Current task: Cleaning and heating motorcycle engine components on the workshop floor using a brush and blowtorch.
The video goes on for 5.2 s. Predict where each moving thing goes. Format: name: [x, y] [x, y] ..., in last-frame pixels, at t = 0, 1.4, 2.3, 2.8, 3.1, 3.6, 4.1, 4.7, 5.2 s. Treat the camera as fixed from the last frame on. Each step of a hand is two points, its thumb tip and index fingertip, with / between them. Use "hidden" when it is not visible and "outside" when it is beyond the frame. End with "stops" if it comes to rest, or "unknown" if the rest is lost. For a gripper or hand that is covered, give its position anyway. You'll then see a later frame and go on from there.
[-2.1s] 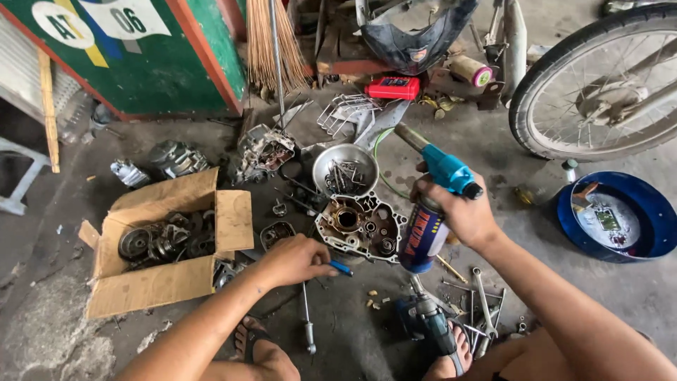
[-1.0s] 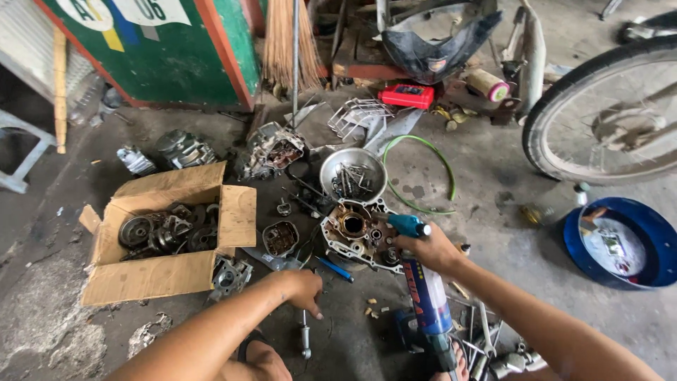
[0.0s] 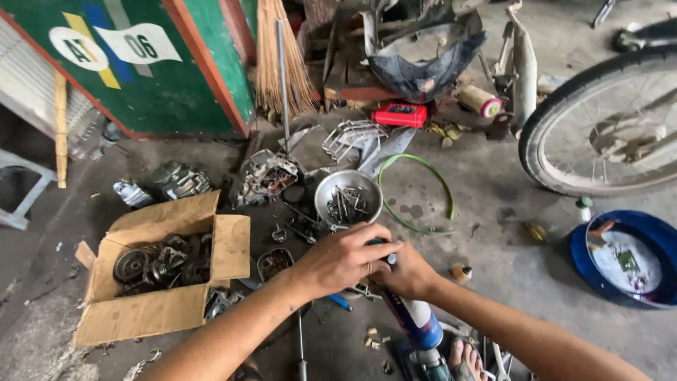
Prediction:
gas blowtorch with teal head and blue canister: [404, 296] [408, 276] [407, 267] [405, 269] [401, 268] [396, 270] [398, 273] [408, 275] [409, 273]
left hand: [386, 270]/[399, 247] [395, 243]/[399, 225] [411, 279]/[394, 270] [414, 279]/[392, 268] [409, 277]/[386, 265] [407, 278]/[380, 267] [411, 281]/[385, 273] [419, 285]/[396, 275] [422, 285]/[400, 272]
right hand: [373, 272]/[373, 260] [382, 256]/[383, 248] [375, 245]/[376, 241] [374, 247]/[378, 240] [371, 248]/[377, 241] [363, 252]/[369, 244] [364, 257]/[367, 249] [372, 258]/[366, 246] [376, 254]/[378, 248]

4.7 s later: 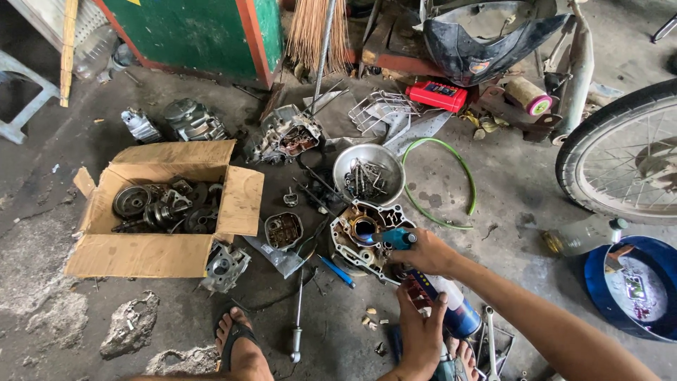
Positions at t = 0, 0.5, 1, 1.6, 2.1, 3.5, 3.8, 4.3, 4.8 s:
gas blowtorch with teal head and blue canister: [431, 282] [433, 279] [427, 273] [418, 271] [423, 276] [424, 274] [418, 273] [415, 272] [422, 277]
left hand: [444, 296]/[417, 278] [447, 296]/[421, 276] [441, 289]/[411, 267] [436, 288]/[398, 269] [441, 297]/[406, 276] [440, 294]/[407, 271] [438, 291]/[400, 270] [436, 292]/[400, 271] [442, 299]/[404, 278]
right hand: [393, 257]/[387, 242] [398, 254]/[399, 246] [395, 244]/[399, 237] [384, 246]/[390, 240] [385, 253]/[381, 237] [391, 247]/[395, 239] [384, 246]/[389, 237] [379, 249]/[380, 239] [383, 254]/[382, 243]

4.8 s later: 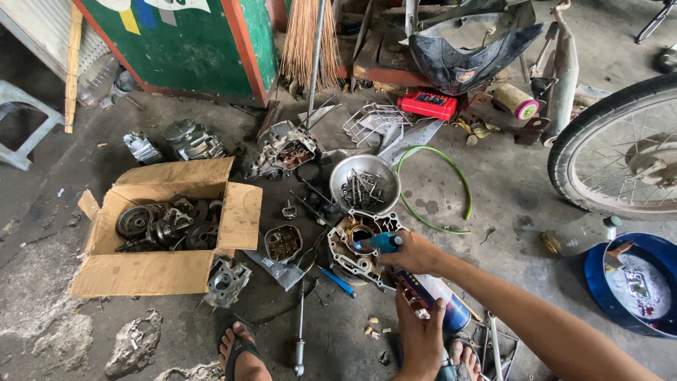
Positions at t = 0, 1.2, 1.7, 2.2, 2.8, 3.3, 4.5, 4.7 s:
gas blowtorch with teal head and blue canister: [420, 280] [420, 270] [411, 269] [414, 272] [424, 277] [430, 275] [419, 268] [421, 271]
left hand: [440, 302]/[403, 283] [438, 290]/[403, 267] [432, 287]/[394, 265] [436, 293]/[398, 274] [446, 300]/[409, 279] [449, 298]/[418, 272] [443, 288]/[404, 263] [445, 294]/[404, 270]
right hand: [381, 260]/[381, 249] [386, 244]/[394, 240] [378, 246]/[382, 235] [377, 252]/[367, 236] [386, 258]/[383, 249] [393, 252]/[387, 241] [382, 247]/[379, 236] [384, 252]/[383, 238]

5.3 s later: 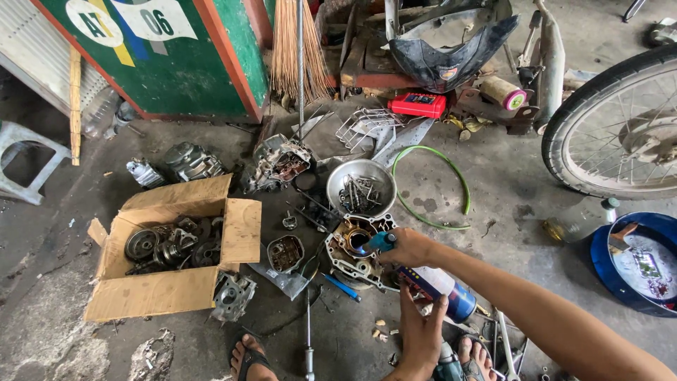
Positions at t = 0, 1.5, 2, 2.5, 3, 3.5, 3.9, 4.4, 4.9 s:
gas blowtorch with teal head and blue canister: [421, 275] [403, 268] [405, 271] [417, 274] [423, 273] [414, 269] [405, 267] [405, 269] [411, 272]
left hand: [442, 298]/[408, 277] [427, 283]/[389, 266] [431, 288]/[391, 271] [441, 293]/[404, 276] [444, 293]/[414, 269] [435, 285]/[405, 265] [429, 283]/[393, 264] [427, 283]/[391, 266] [434, 289]/[396, 271]
right hand: [380, 260]/[379, 249] [369, 248]/[363, 235] [368, 256]/[363, 244] [378, 259]/[381, 250] [382, 253]/[384, 247] [376, 248]/[381, 237] [371, 249]/[367, 232] [368, 252]/[365, 238] [372, 258]/[371, 247]

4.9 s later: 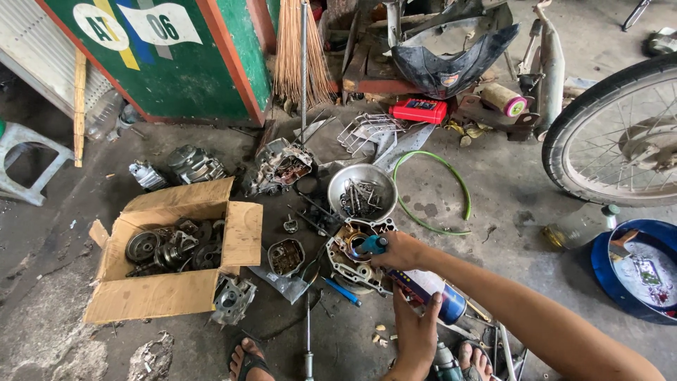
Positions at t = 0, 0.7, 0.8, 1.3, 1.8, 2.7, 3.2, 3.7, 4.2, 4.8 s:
left hand: [437, 295]/[397, 276] [442, 294]/[413, 275] [441, 294]/[416, 271] [432, 287]/[399, 266] [427, 285]/[397, 265] [440, 296]/[401, 280] [444, 296]/[416, 271] [436, 290]/[406, 269] [428, 286]/[399, 265] [429, 289]/[395, 270]
right hand: [373, 263]/[373, 251] [380, 257]/[388, 252] [378, 256]/[385, 250] [373, 250]/[378, 241] [368, 252]/[363, 239] [374, 263]/[372, 254] [382, 258]/[386, 251] [375, 252]/[379, 242] [369, 252]/[367, 240] [367, 257]/[370, 245]

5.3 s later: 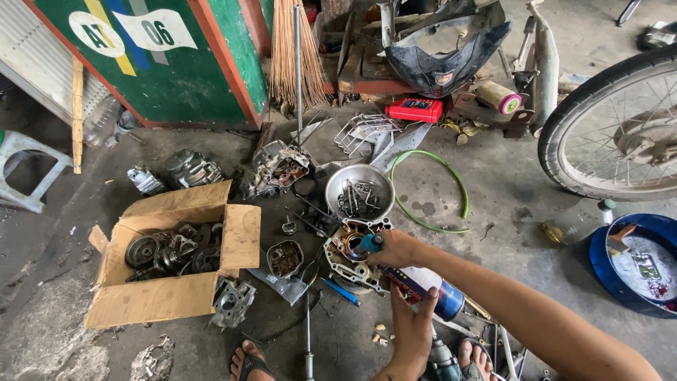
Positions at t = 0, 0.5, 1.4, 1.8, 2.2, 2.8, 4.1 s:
left hand: [434, 290]/[396, 272] [441, 292]/[415, 273] [428, 283]/[397, 264] [422, 281]/[393, 263] [422, 283]/[396, 265] [430, 291]/[393, 277] [427, 286]/[400, 266]
right hand: [369, 262]/[369, 252] [376, 260]/[382, 253] [370, 250]/[374, 240] [366, 249]/[366, 237] [363, 254]/[364, 243] [366, 262]/[368, 253] [372, 251]/[373, 241]

